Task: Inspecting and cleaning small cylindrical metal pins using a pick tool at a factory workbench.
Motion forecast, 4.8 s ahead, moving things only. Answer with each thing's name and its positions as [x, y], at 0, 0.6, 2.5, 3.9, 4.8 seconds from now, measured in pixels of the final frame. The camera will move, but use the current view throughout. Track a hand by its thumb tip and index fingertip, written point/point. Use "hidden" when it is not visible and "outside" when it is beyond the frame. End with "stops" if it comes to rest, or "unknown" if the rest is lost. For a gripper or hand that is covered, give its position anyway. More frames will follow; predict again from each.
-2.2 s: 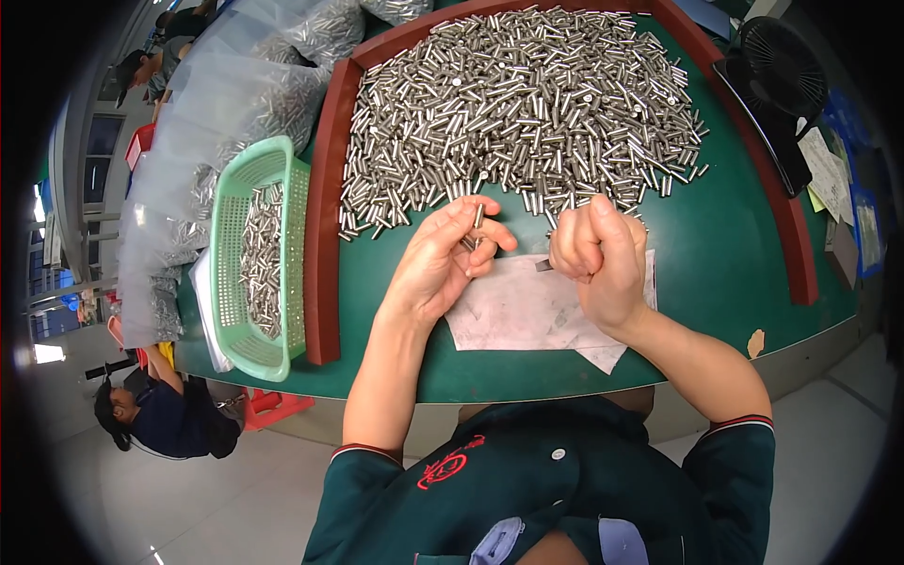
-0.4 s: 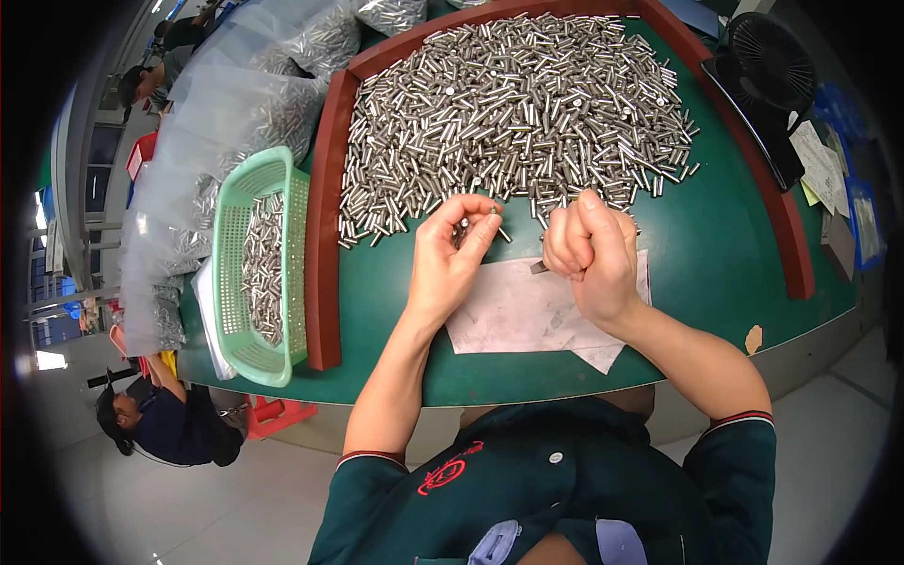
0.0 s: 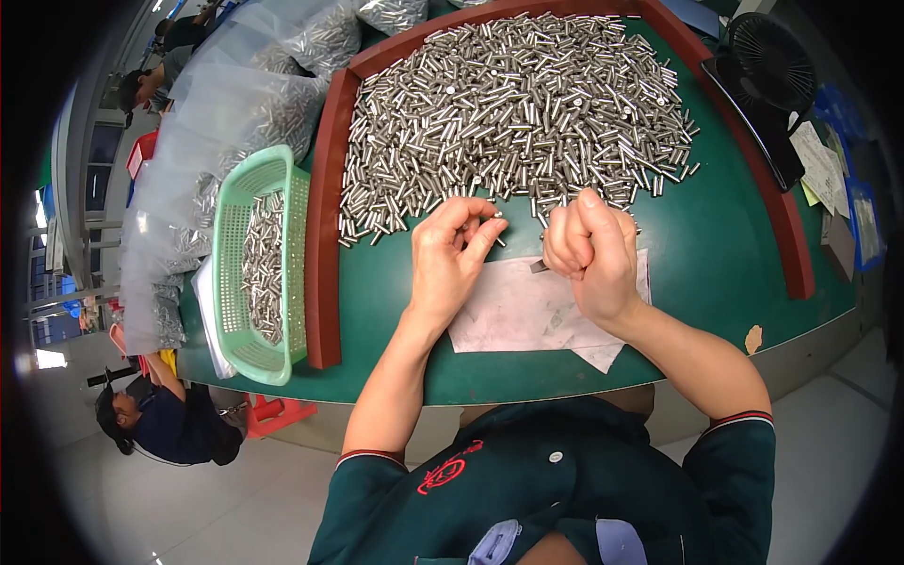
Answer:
handful of steel pins: [463, 233] [488, 269] [482, 274] [462, 239] [475, 239]
left hand: [496, 226]/[486, 216] [511, 271]/[503, 263] [513, 283]/[496, 281] [452, 200]/[473, 218] [482, 226]/[497, 223]

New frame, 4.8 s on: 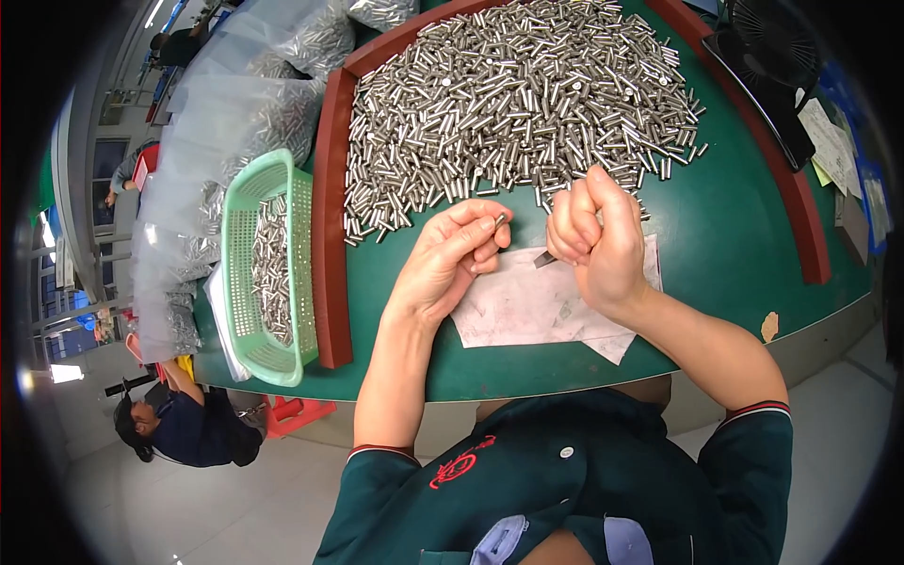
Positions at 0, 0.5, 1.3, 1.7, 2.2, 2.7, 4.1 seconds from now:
metal pick tool: [545, 258] [547, 258] [541, 262] [538, 264] [532, 272] [532, 264] [540, 260]
handful of steel pins: [480, 234] [486, 254] [498, 271] [496, 270] [495, 269] [465, 239] [456, 223]
left hand: [486, 221]/[502, 217] [513, 250]/[513, 253] [511, 275]/[501, 272] [512, 277]/[503, 275] [513, 269]/[502, 268] [468, 214]/[488, 207] [474, 216]/[485, 207]

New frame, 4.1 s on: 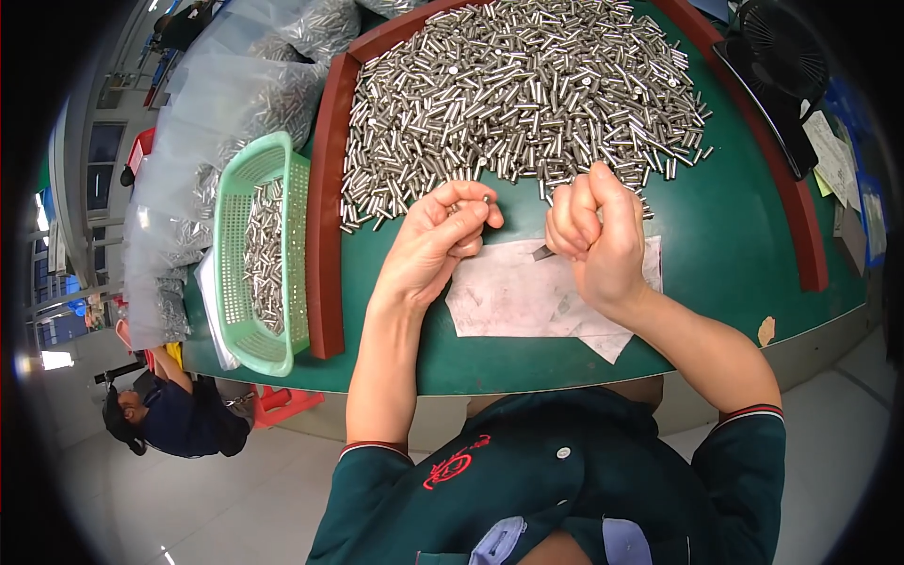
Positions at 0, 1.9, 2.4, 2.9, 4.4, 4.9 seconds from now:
handful of steel pins: [458, 212] [474, 211] [473, 212] [453, 213] [475, 240] [475, 244]
left hand: [477, 206]/[488, 197] [477, 200]/[470, 205] [474, 201]/[490, 204] [434, 170]/[455, 198] [478, 214]/[488, 230] [516, 249]/[509, 251]

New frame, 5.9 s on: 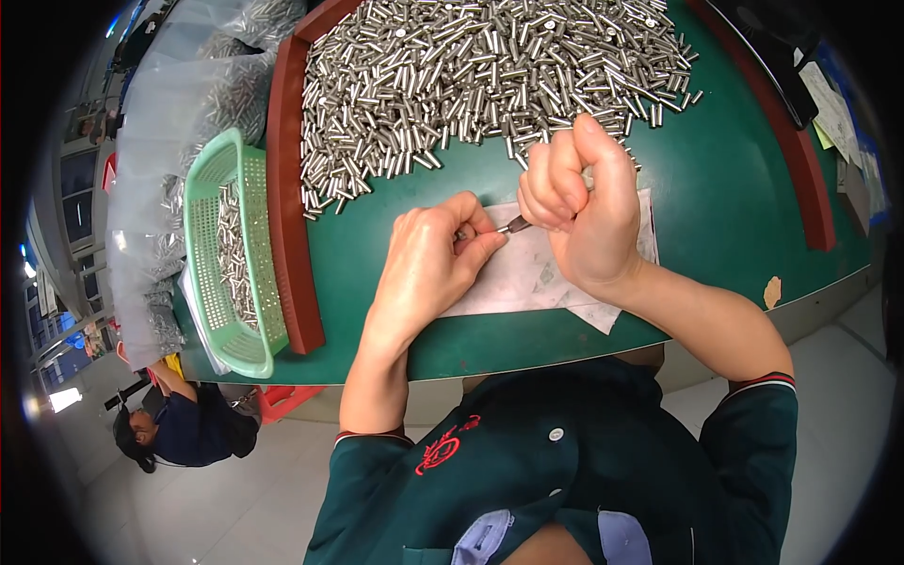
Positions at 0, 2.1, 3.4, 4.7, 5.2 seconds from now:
handful of steel pins: [463, 234] [215, 250] hidden hidden hidden
small steel pin: hidden hidden [446, 169] [495, 231] [496, 230]
left hand: [487, 241]/[472, 239] [221, 226]/[207, 223] [444, 179]/[437, 168] [487, 238]/[480, 236] [487, 237]/[482, 235]
right hand: [578, 119]/[581, 198] [550, 132]/[562, 208] [550, 125]/[566, 201] [584, 121]/[585, 201] [588, 118]/[587, 198]

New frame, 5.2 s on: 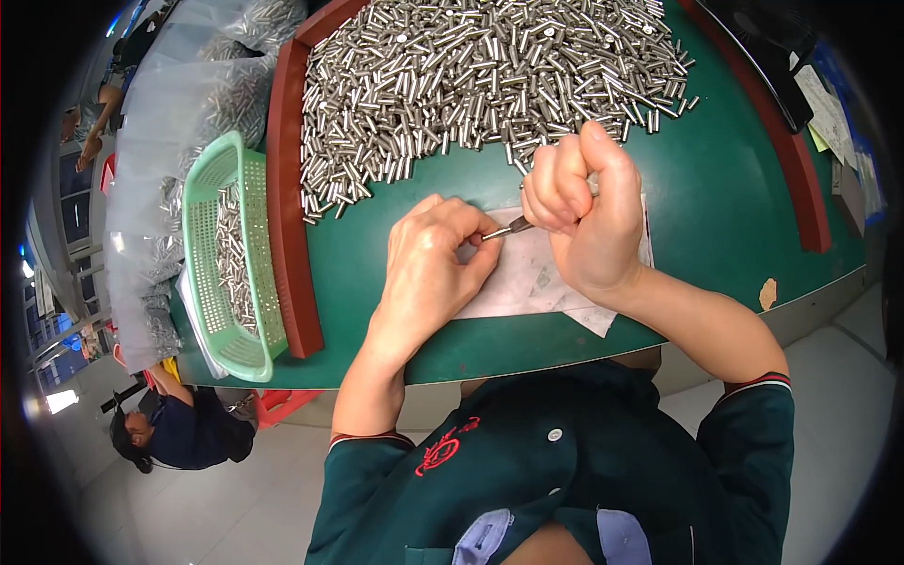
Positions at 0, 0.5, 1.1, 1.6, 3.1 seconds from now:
small steel pin: [494, 234] [493, 236] [494, 233] [489, 208] [332, 171]
left hand: [486, 242]/[480, 239] [485, 244]/[480, 238] [486, 242]/[483, 237] [480, 211]/[502, 200] [307, 179]/[343, 150]
right hand: [586, 124]/[585, 202] [582, 124]/[582, 200] [543, 173]/[548, 240] [559, 147]/[565, 224] [571, 130]/[580, 205]

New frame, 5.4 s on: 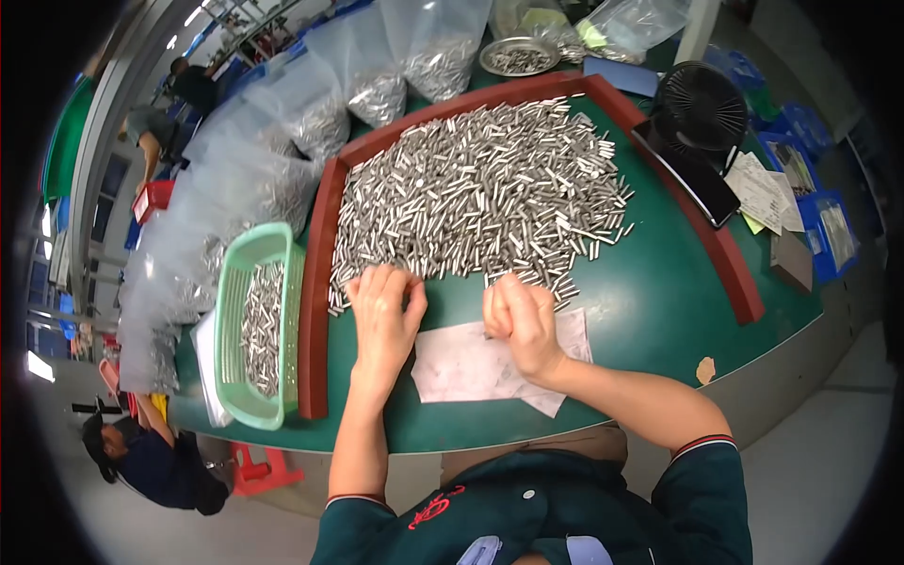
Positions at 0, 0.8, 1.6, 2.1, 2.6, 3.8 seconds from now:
left hand: [411, 289]/[409, 288] [492, 53]/[491, 48] [436, 261]/[432, 257] [434, 279]/[439, 267] [453, 296]/[448, 291] [460, 301]/[464, 291]
right hand: [501, 277]/[509, 327] [491, 295]/[497, 338] [469, 346]/[498, 359] [477, 330]/[507, 348] [497, 284]/[515, 323] [500, 274]/[516, 318]

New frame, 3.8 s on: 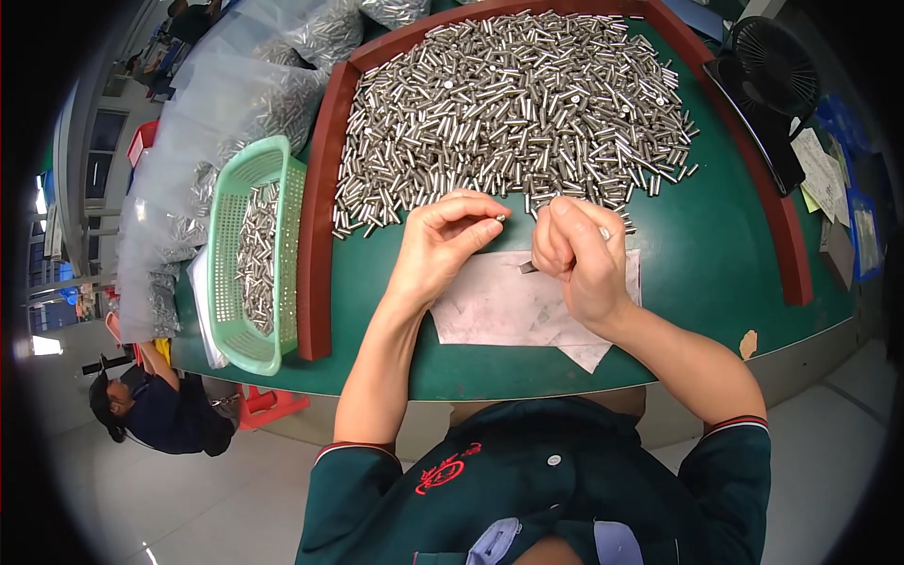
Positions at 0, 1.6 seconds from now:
small steel pin: [500, 218] [519, 277]
left hand: [495, 227]/[501, 216] [509, 284]/[507, 276]
right hand: [555, 200]/[568, 257] [598, 190]/[596, 251]

